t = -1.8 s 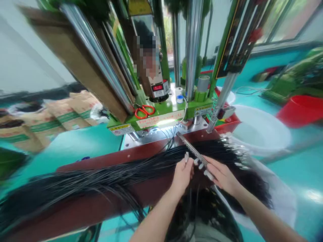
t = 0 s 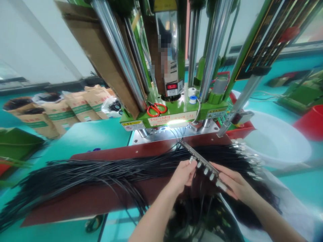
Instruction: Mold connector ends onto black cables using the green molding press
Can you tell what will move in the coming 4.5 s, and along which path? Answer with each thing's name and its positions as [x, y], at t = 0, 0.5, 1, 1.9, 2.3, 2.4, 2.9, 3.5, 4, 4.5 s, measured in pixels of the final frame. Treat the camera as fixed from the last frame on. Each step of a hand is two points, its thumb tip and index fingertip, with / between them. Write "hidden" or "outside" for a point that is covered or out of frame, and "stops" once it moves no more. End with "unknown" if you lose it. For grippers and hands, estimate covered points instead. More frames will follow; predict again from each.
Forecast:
long metal connector fixture bar: [203, 162] [202, 163] [204, 163] [203, 164] [204, 145] [201, 142] [184, 140] stops
bunch of black cables with connectors: [201, 190] [201, 190] [202, 189] [201, 189] [206, 167] [203, 162] [189, 158] [186, 154] [187, 155] [186, 158]
left hand: [197, 159]/[191, 170] [197, 160]/[189, 171] [188, 155]/[187, 169] [190, 157]/[189, 164] [185, 174]/[185, 175] [181, 174]/[182, 175] [163, 151]/[163, 156] [165, 144]/[163, 146] stops
right hand: [217, 172]/[209, 164] [217, 173]/[207, 164] [217, 172]/[209, 164] [219, 170]/[209, 165] [220, 149]/[214, 146] [211, 146]/[208, 145] [194, 138]/[192, 138] [197, 135]/[194, 137] stops

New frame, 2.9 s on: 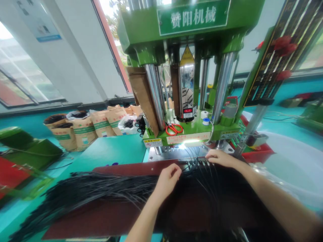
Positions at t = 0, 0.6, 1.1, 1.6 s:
left hand: [180, 170]/[179, 175] [179, 163]/[177, 165] stops

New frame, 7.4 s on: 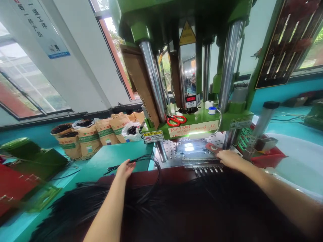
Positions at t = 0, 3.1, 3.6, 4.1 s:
long metal connector fixture bar: [207, 166] [194, 145] [195, 146] hidden
bunch of black cables with connectors: [213, 185] [198, 162] [198, 163] [198, 165]
bunch of black cables with molded ends: [134, 161] [140, 160] stops
left hand: [131, 161]/[130, 161] [185, 145]/[186, 144] [187, 145]/[187, 145] [192, 144]/[191, 145]
right hand: [222, 160]/[220, 161] [200, 141]/[201, 141] [198, 142]/[197, 141] unknown

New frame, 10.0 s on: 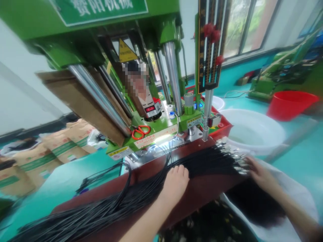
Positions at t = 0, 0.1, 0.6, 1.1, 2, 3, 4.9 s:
bunch of black cables with silver plugs: hidden hidden [211, 160] [208, 156] [228, 145] [224, 150] [222, 178]
left hand: [186, 178]/[186, 174] [183, 175]/[186, 174] [182, 168]/[183, 170] [185, 171]/[185, 173] [187, 171]/[187, 175] [224, 152]/[222, 157] [226, 181]/[231, 184]

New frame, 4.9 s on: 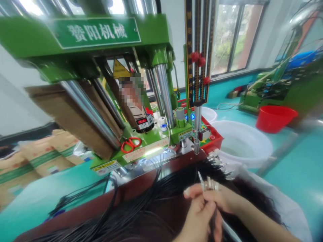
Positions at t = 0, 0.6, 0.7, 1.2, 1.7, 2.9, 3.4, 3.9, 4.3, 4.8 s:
long metal connector fixture bar: hidden hidden hidden [171, 158] [174, 164] [187, 173] [183, 174] [183, 173] [180, 177] [183, 177]
bunch of black cables with silver plugs: [209, 196] [200, 202] [198, 202] [170, 197] [170, 200] [189, 195] [187, 195] [184, 194] [183, 195] [183, 197]
left hand: [213, 200]/[219, 202] [201, 187]/[208, 196] [199, 187]/[205, 195] [172, 190]/[178, 197] [177, 192]/[175, 198] [198, 191]/[193, 197] [195, 191]/[192, 199] [191, 188]/[189, 194] [190, 189]/[188, 196] [186, 186]/[185, 194]
right hand: [203, 191]/[191, 185] [189, 186]/[178, 184] [187, 187]/[176, 185] [175, 157]/[173, 159] [184, 168]/[180, 166] [197, 182]/[191, 176] [194, 186]/[189, 178] [195, 183]/[191, 178] [192, 189]/[189, 180] [195, 186]/[191, 180]

